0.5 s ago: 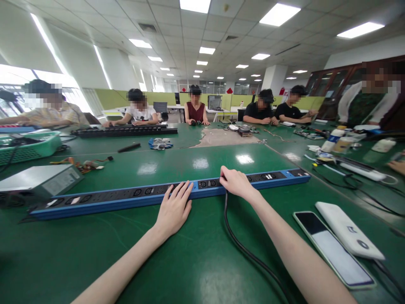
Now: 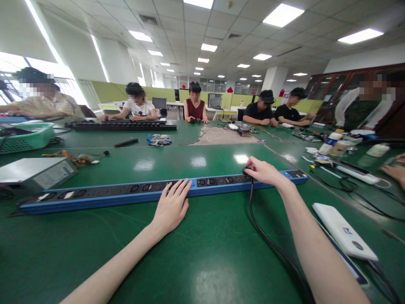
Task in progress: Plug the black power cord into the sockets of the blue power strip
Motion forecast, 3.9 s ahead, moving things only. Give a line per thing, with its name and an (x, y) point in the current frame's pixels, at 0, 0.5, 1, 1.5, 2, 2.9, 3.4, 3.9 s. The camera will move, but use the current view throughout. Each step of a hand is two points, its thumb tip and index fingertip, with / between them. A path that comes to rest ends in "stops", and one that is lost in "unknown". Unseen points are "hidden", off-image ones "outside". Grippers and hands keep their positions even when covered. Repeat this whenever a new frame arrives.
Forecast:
black power cord: (263, 235) (250, 236) (231, 219) (243, 214) (240, 218) stops
right hand: (248, 170)/(248, 167) (244, 176)/(238, 174) (240, 160)/(250, 160) (240, 162)/(246, 170) (235, 168)/(241, 173) (236, 168)/(242, 174) (234, 171)/(241, 176) (234, 171)/(240, 175)

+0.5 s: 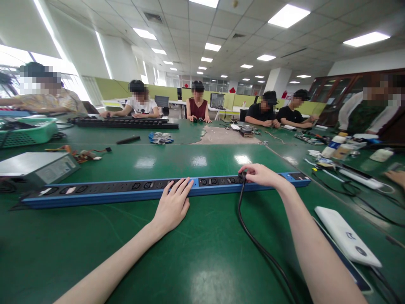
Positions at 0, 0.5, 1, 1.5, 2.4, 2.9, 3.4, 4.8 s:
black power cord: (252, 237) (232, 220) (245, 215) (241, 219) (242, 216) (239, 216) (240, 219) (266, 233)
right hand: (247, 177)/(240, 175) (243, 161)/(253, 161) (243, 163)/(249, 170) (237, 168)/(243, 173) (238, 168)/(244, 174) (236, 171)/(244, 177) (236, 171)/(242, 176) (271, 162)/(275, 163)

